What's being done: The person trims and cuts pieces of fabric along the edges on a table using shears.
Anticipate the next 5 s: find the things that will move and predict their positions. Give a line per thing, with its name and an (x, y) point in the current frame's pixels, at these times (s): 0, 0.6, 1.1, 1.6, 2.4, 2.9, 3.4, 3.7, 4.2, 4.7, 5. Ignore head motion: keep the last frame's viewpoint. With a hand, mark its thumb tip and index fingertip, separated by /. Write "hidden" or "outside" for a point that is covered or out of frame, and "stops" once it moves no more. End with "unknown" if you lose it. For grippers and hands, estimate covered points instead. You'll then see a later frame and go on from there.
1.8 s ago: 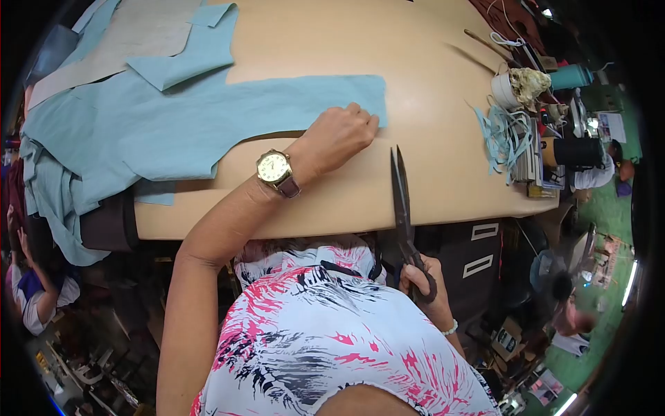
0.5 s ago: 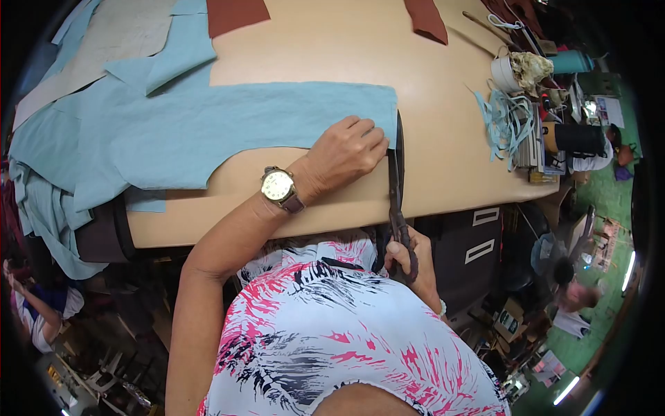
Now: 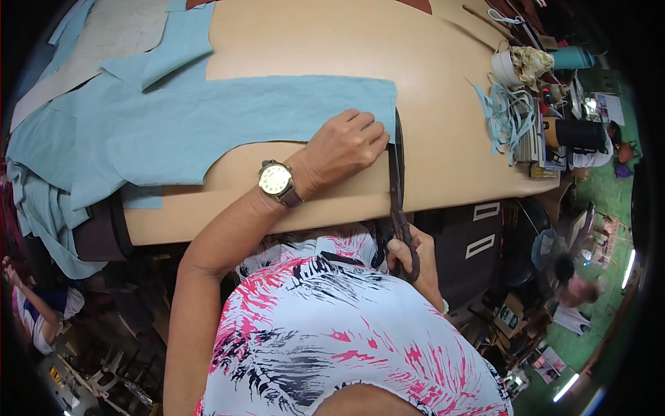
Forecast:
large dark tailor's shears: (398, 201) (399, 205) (398, 187) (396, 191) (398, 181) (449, 84) (442, 66) stops
large light blue fabric piece: (185, 123) (185, 123) (189, 125) (164, 118) (164, 118) (164, 118) (164, 118) (164, 118) (164, 118) (175, 127) (106, 233)
thin light blue fabric strip: hidden hidden hidden hidden (394, 133) (394, 133) (390, 142) (417, 133) hidden hidden hidden
left hand: (370, 148)/(379, 136) (368, 147)/(380, 136) (372, 153)/(375, 145) (368, 157)/(382, 144) (374, 160)/(381, 150) (363, 147)/(382, 122) (363, 147)/(380, 118) (363, 149)/(378, 121) (266, 83)/(238, 54) (94, 165)/(90, 166) unknown
right hand: (384, 240)/(393, 247) (384, 248)/(396, 256) (392, 227)/(393, 234) (387, 226)/(391, 236) (387, 216)/(389, 226) (437, 121)/(452, 122) (402, 110)/(406, 108) (451, 112)/(450, 108) (421, 74)/(425, 58) (348, 137)/(355, 134) (214, 272)/(200, 252)

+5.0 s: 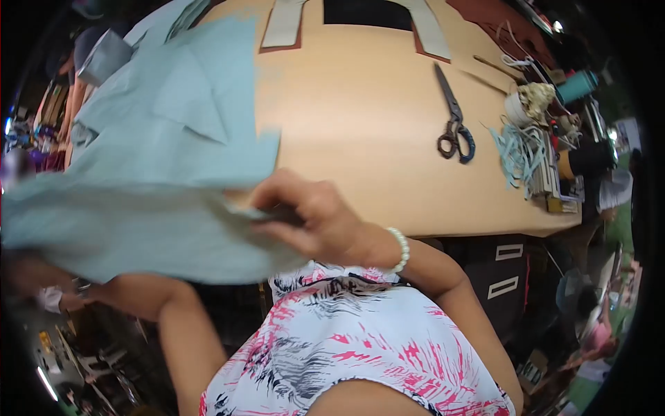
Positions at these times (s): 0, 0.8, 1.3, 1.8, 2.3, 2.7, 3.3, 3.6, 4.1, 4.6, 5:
large dark tailor's shears: (455, 116) (455, 116) (456, 119) (435, 261) (425, 259) (424, 251) (425, 253) (425, 255) (425, 252) (422, 241) (421, 244)
large light blue fabric piece: (161, 213) (317, 52) (324, 52) (357, 106) (370, 127) (374, 137) (374, 137) (374, 137) (375, 142) stops
left hand: (36, 246)/(38, 247) (351, 49)/(351, 32) (394, 205)/(398, 178) (395, 205)/(407, 194) (400, 217)/(411, 205) (401, 218)/(411, 206) (401, 218)/(411, 206) (402, 219)/(409, 207) (399, 221)/(410, 210) (401, 227)/(411, 216) (401, 227)/(411, 217)
right hand: (267, 221)/(264, 199) (396, 165)/(411, 142) (451, 152)/(460, 144) (418, 303)/(431, 304) (411, 306)/(423, 302) (409, 298)/(424, 295) (412, 299)/(426, 297) (414, 301)/(428, 302) (414, 297)/(426, 294) (411, 285)/(422, 284) (411, 287)/(422, 286)

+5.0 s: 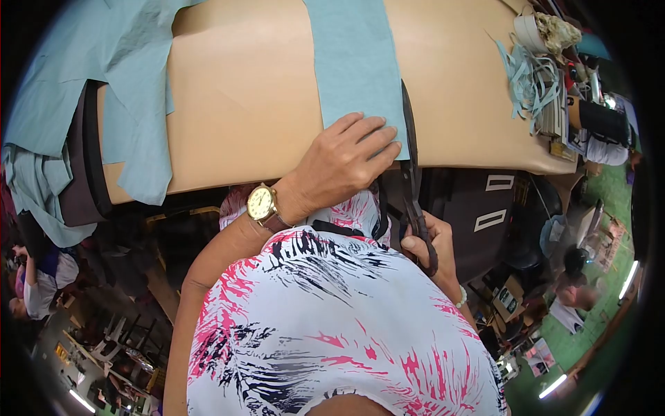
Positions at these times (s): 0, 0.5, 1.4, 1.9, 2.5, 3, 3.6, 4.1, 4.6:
large dark tailor's shears: (410, 183) (412, 186) (409, 169) (407, 172) (413, 157) (412, 152) (410, 163) (411, 145) (411, 154)
large light blue fabric piece: (341, 36) (341, 36) (332, 26) outside outside outside outside outside outside
left hand: (382, 159)/(397, 146) (381, 160)/(397, 148) (376, 177)/(393, 161) (384, 143)/(394, 88) (360, 117)/(395, 94) (363, 126)/(396, 103) (364, 128)/(398, 108) (362, 147)/(391, 124) (364, 147)/(393, 129)
right hand: (396, 240)/(410, 237) (395, 244)/(408, 240) (391, 220)/(404, 224) (387, 226)/(405, 235) (403, 221)/(411, 225) (397, 205)/(405, 211) (392, 215)/(406, 222) (400, 202)/(400, 204) (405, 218)/(402, 217)

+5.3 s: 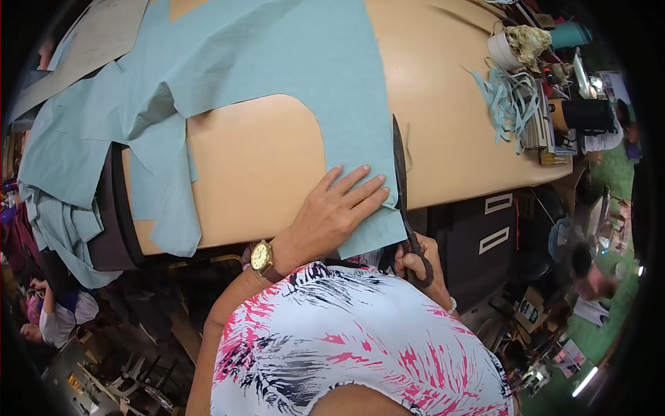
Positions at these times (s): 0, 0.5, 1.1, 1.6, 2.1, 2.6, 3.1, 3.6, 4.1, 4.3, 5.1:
large light blue fabric piece: (268, 60) (270, 64) (270, 64) (275, 68) (278, 70) (276, 69) (282, 77) (282, 85) (284, 88) (285, 86) (292, 91)
right hand: (399, 257)/(401, 257) (397, 256)/(402, 258) (392, 256)/(402, 258) (397, 247)/(400, 251) (396, 247)/(399, 252) (390, 250)/(398, 256) (394, 257)/(401, 260) (400, 249)/(397, 255) (399, 252)/(393, 256) (398, 252)/(392, 255) (390, 254)/(387, 254)

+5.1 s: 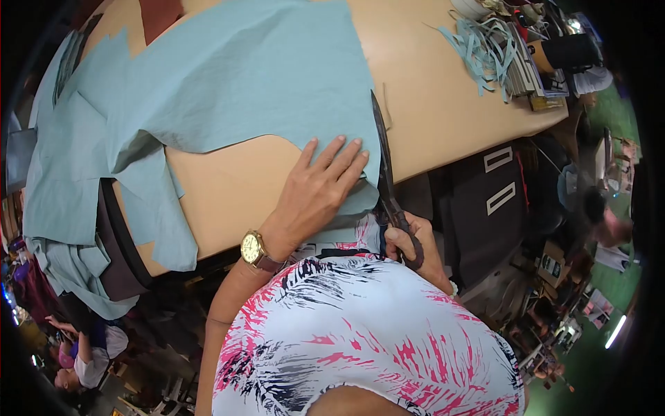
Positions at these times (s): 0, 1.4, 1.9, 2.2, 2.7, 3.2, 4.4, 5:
large dark tailor's shears: (387, 184) (388, 179) (389, 180) (389, 182) (389, 184) (390, 187) (389, 170) (390, 175)
large light blue fabric piece: (251, 88) (255, 101) (258, 104) (260, 105) (262, 108) (262, 108) hidden (265, 115)
left hand: (349, 180)/(366, 153) (352, 203)/(367, 176) unknown
right hand: (383, 231)/(381, 231) (390, 221)/(385, 228) (389, 221)/(383, 228) (389, 223)/(384, 230) (385, 225)/(383, 228) (381, 227)/(380, 230) (383, 209)/(378, 218) (380, 214)/(379, 220)

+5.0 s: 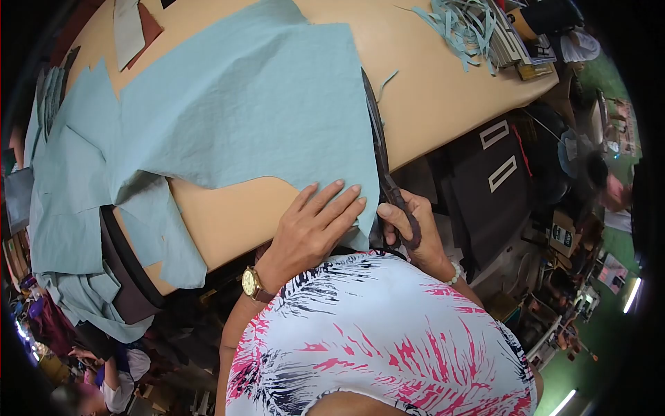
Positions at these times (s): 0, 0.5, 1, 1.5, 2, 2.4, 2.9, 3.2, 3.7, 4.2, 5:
large dark tailor's shears: (382, 164) (383, 168) (388, 160) (394, 150) (391, 164) (336, 167) (333, 173) (337, 153) (317, 148) (304, 139) hidden
large light blue fabric piece: (249, 123) (247, 124) (236, 107) (240, 116) (226, 126) (188, 189) (175, 154) (178, 157) (180, 166) stops
left hand: (348, 228)/(362, 199) (357, 203)/(359, 142) (345, 121)/(358, 84) (355, 143)/(370, 104) (346, 143)/(341, 99) (274, 144)/(247, 122) (220, 74)/(198, 48) (257, 108)/(248, 75) (257, 125)/(259, 93) (258, 127)/(259, 96) (262, 130)/(263, 99)
right hand: (377, 205)/(377, 212) (378, 209)/(381, 216) (388, 206)/(393, 215) (407, 194)/(404, 206) (409, 208)/(404, 219) (363, 207)/(372, 214) (375, 228)/(384, 223) (365, 200)/(374, 205) (341, 192)/(355, 195) (324, 180)/(340, 184) unknown

